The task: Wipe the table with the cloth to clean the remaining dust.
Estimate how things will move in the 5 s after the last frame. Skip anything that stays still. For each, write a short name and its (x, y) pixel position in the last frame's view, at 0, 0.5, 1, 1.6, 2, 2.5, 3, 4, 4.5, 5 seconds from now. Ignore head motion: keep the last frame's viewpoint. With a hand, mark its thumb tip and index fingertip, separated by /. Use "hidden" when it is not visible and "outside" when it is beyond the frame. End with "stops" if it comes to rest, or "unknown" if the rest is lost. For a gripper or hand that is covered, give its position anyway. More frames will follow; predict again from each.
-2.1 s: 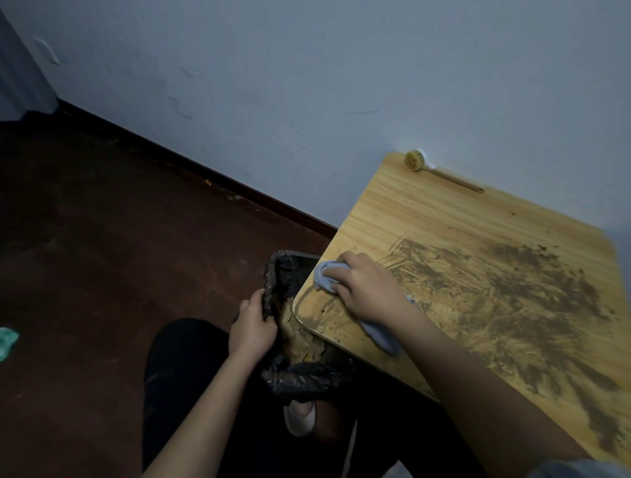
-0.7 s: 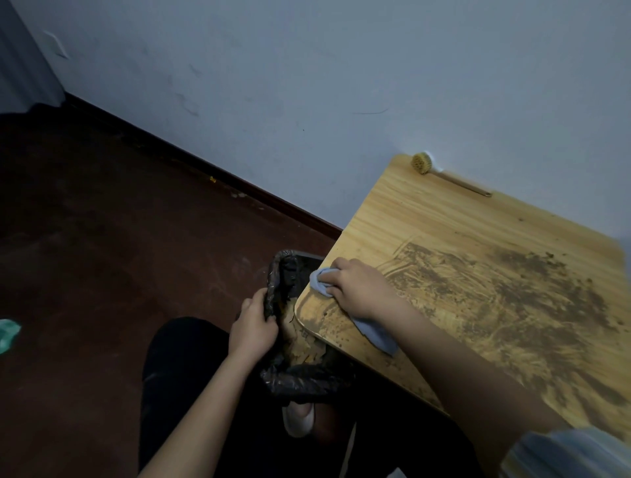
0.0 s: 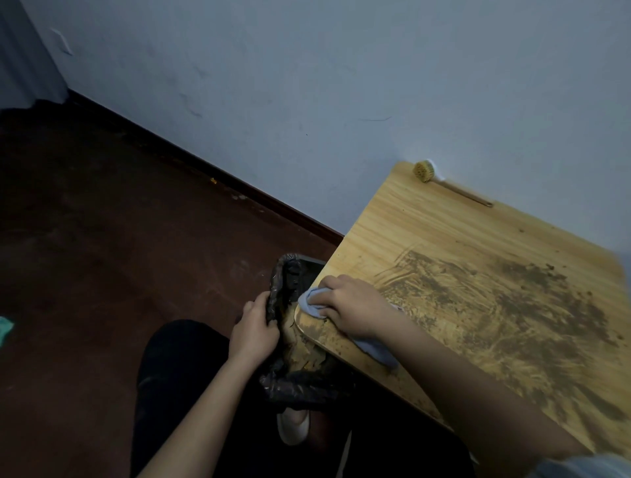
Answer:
light blue cloth: (343, 323) (343, 316) (342, 317) (347, 321) (386, 306) (376, 327) (379, 330) (361, 335) (358, 339) (356, 339)
trash bin with black liner: (305, 335) (303, 335) (304, 337) (306, 338) (304, 338) (306, 338) (310, 341) (312, 346) stops
left hand: (272, 319)/(272, 289) (270, 318)/(270, 289) (271, 321)/(272, 292) (274, 320)/(274, 292) (273, 321)/(271, 291) (275, 323)/(272, 293) (277, 324)/(275, 293) (278, 329)/(275, 297) stops
right hand: (319, 300)/(307, 299) (317, 299)/(303, 303) (316, 299)/(300, 302) (324, 312)/(304, 319) (375, 267)/(363, 265) (359, 291)/(348, 291) (364, 291)/(354, 292) (335, 308)/(321, 302) (330, 316)/(316, 309) (326, 317)/(314, 310)

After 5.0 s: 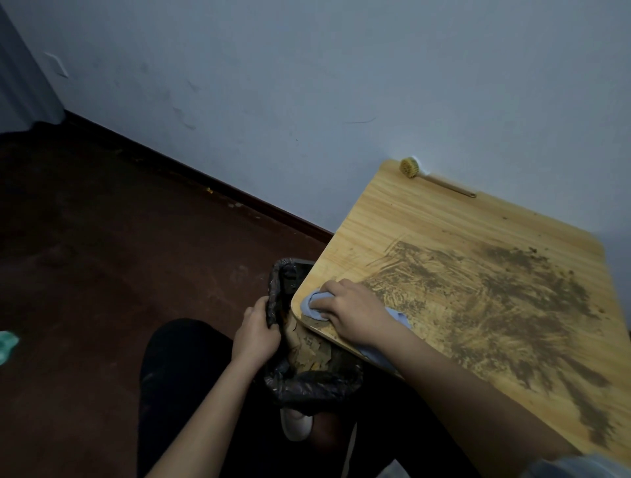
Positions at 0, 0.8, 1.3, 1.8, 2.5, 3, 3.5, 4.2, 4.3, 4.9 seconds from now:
light blue cloth: (350, 323) (351, 327) (377, 305) (379, 315) (365, 322) (358, 298) (346, 304) (342, 312) (346, 315) (411, 283)
right hand: (320, 303)/(309, 299) (323, 311)/(308, 310) (361, 274)/(349, 270) (363, 281)/(356, 288) (341, 294)/(330, 291) (351, 269)/(343, 276) (328, 275)/(315, 273) (319, 288)/(304, 290) (323, 298)/(306, 303) (406, 246)/(397, 246)

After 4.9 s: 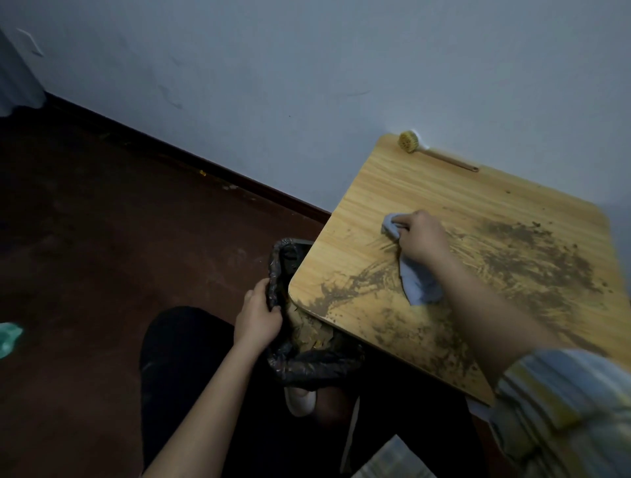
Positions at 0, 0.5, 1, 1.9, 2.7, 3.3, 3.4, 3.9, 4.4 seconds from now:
light blue cloth: (410, 264) (402, 278) (397, 270) (392, 290) (376, 301) (359, 307) (358, 307) (356, 307) (355, 277)
right hand: (405, 226)/(395, 227) (391, 242)/(380, 241) (390, 233)/(375, 234) (384, 256)/(372, 259) (354, 268)/(338, 269) (334, 287)/(316, 294) (333, 290)/(317, 296) (331, 298)/(314, 306) (330, 268)/(308, 272)

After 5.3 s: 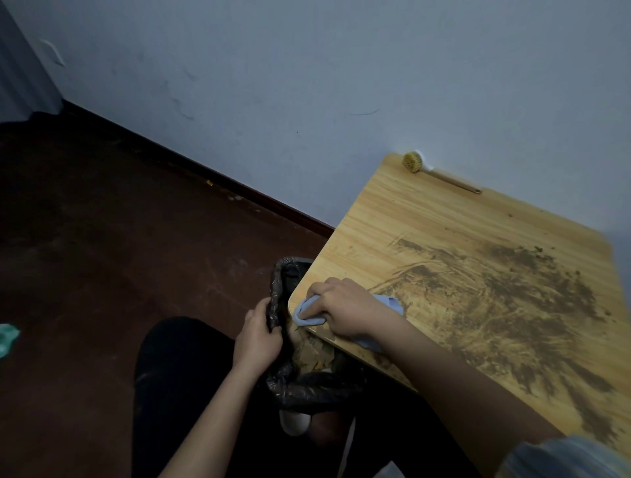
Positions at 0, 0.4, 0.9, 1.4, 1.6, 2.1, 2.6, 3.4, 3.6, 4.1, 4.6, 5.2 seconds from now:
light blue cloth: (347, 316) (362, 309) (383, 318) (367, 327) (366, 326) (394, 315) (376, 328) (388, 329) (382, 332) (396, 321) (377, 328) (369, 330)
right hand: (320, 308)/(297, 313) (340, 296)/(319, 302) (357, 302)/(336, 309) (343, 318)/(322, 326) (342, 318)/(323, 328) (372, 302)/(351, 312) (352, 319)/(333, 332) (366, 322)/(346, 335) (357, 327)/(338, 338) (368, 316)/(347, 326) (351, 319)/(333, 330) (337, 325)/(319, 328)

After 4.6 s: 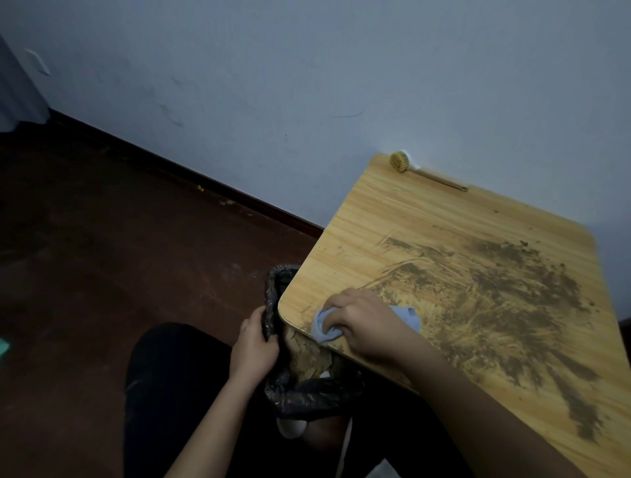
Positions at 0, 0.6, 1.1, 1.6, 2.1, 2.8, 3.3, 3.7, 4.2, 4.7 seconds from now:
light blue cloth: (366, 326) (358, 329) (368, 299) (350, 322) (349, 335) (352, 305) (362, 257) (357, 258) (343, 298) (343, 280)
trash bin with black liner: (307, 345) (305, 344) (304, 342) (302, 342) (302, 342) (299, 333) (293, 319) stops
left hand: (273, 332)/(265, 303) (272, 331)/(265, 302) (270, 332)/(263, 302) (269, 332)/(262, 302) (270, 331)/(264, 303) (266, 322)/(260, 294) (262, 308)/(257, 280) (262, 306)/(256, 279) (265, 308)/(260, 281) (261, 310)/(255, 282)
right hand: (340, 319)/(323, 330) (326, 325)/(309, 329) (341, 280)/(330, 281) (320, 306)/(306, 311) (315, 325)/(296, 329) (333, 269)/(314, 271) (357, 223)/(353, 228) (351, 227)/(347, 226) (324, 275)/(315, 282) (335, 251)/(328, 254)

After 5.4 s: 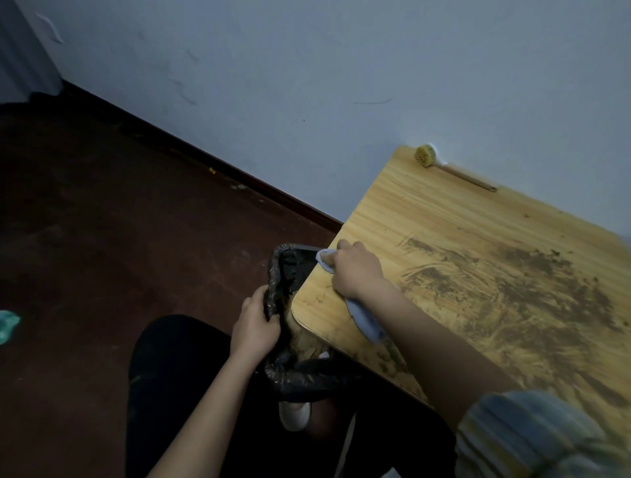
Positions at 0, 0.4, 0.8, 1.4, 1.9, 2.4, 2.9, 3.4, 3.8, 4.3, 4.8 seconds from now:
light blue cloth: (351, 298) (347, 317) (345, 316) (351, 314) (368, 318) (387, 283) (368, 331) (367, 312) (357, 308) (361, 321) (365, 317)
trash bin with black liner: (307, 326) (309, 329) (308, 331) (310, 335) stops
left hand: (274, 313)/(269, 282) (276, 314)/(272, 284) (273, 318)/(268, 286) (276, 321)/(271, 289) stops
right hand: (342, 264)/(331, 259) (322, 298)/(306, 300) (322, 292)/(308, 293) (325, 297)/(303, 306) (339, 315)/(319, 327) (383, 247)/(375, 253) (342, 303)/(321, 303) (348, 281)/(336, 282) (339, 275)/(326, 278) (336, 310)/(316, 321) (347, 285)/(344, 298)

